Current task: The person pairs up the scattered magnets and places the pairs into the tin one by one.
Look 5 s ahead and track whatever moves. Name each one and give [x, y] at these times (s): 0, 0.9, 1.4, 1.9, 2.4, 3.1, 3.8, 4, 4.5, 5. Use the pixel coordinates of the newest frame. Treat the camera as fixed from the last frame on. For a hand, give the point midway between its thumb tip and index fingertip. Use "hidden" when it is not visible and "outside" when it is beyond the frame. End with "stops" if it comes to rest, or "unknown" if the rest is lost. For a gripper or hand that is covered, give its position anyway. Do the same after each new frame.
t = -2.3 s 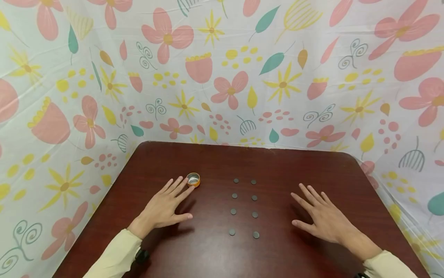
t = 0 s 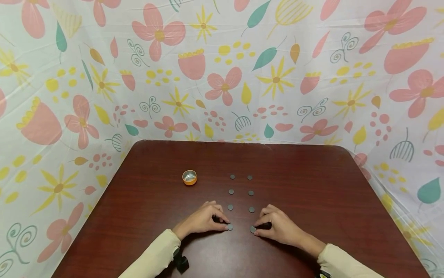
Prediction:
round grey magnet: [230, 227] [239, 227] stops
left hand: [237, 227] [246, 228] [247, 228] [246, 228] [240, 217] [201, 176] stops
right hand: [260, 231] [255, 230] [254, 230] [253, 230] [257, 228] [260, 220] [244, 228] stops

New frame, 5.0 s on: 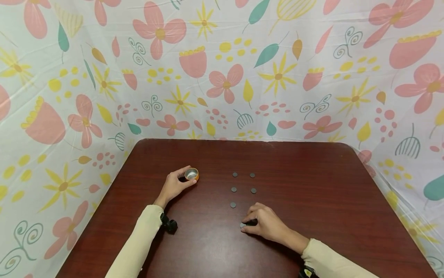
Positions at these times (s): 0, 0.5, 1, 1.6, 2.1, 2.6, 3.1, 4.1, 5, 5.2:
round grey magnet: [243, 225] [244, 225] [245, 223] [241, 210] [225, 187] [200, 169] hidden hidden hidden hidden
round grey magnet: hidden hidden hidden [243, 210] [227, 187] [201, 169] hidden hidden hidden hidden
left hand: [201, 173] [200, 174] [201, 174] [201, 174] [201, 174] [201, 174] [201, 174] [201, 173] [210, 176] [221, 182]
right hand: [248, 227] [250, 226] [251, 225] [247, 212] [232, 188] [206, 170] [198, 172] [211, 165] [258, 174] [265, 183]

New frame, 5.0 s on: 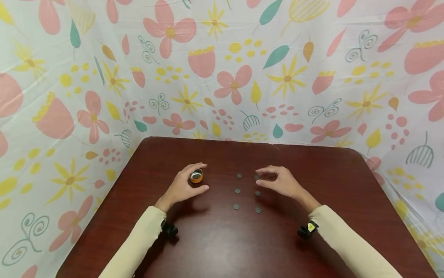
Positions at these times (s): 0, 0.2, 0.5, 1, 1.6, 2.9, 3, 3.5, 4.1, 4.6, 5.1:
round grey magnet: [236, 206] [236, 206] [236, 206] [236, 207] [236, 207] [245, 207] stops
round grey magnet: [258, 210] [258, 210] [258, 210] [258, 209] [257, 210] [249, 207] stops
left hand: [214, 176] [225, 184] [236, 196] [242, 206] [242, 207] [252, 207] [252, 207] [252, 208] [253, 208] [251, 206] [224, 180]
right hand: [263, 177] [270, 186] [270, 200] [266, 212] [264, 211] [256, 209] [257, 209] [257, 210] [256, 210] [255, 209] [254, 207]

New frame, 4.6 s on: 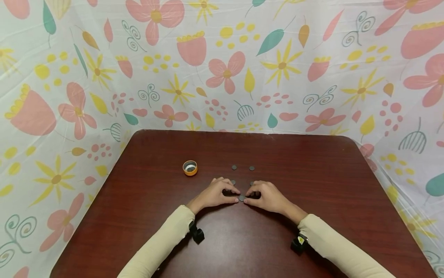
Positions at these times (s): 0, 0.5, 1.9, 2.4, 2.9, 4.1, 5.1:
round grey magnet: [241, 198] [242, 198] [242, 198] [242, 198] [243, 194] [199, 161] [188, 163]
round grey magnet: [243, 198] [243, 198] [243, 198] [243, 198] [244, 194] [200, 161] [189, 163]
left hand: [247, 197] [219, 172] [198, 166] stops
right hand: [251, 199] [250, 197] [247, 200] [247, 200] [248, 197] [206, 162] [198, 165]

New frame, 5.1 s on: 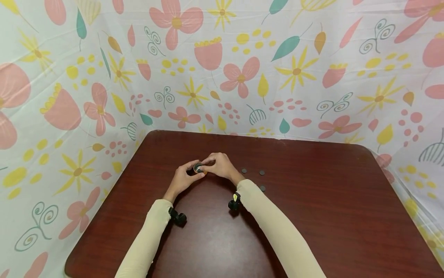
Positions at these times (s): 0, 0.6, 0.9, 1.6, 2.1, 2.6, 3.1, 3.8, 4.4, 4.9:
left hand: [209, 167] [207, 166] [218, 164] [245, 183] [248, 186] [250, 187] [253, 187] [257, 187] [250, 177] [214, 166]
right hand: [208, 166] [237, 161] [262, 169] [274, 188] [271, 190] [269, 190] [264, 188] [262, 188] [264, 182] [255, 184]

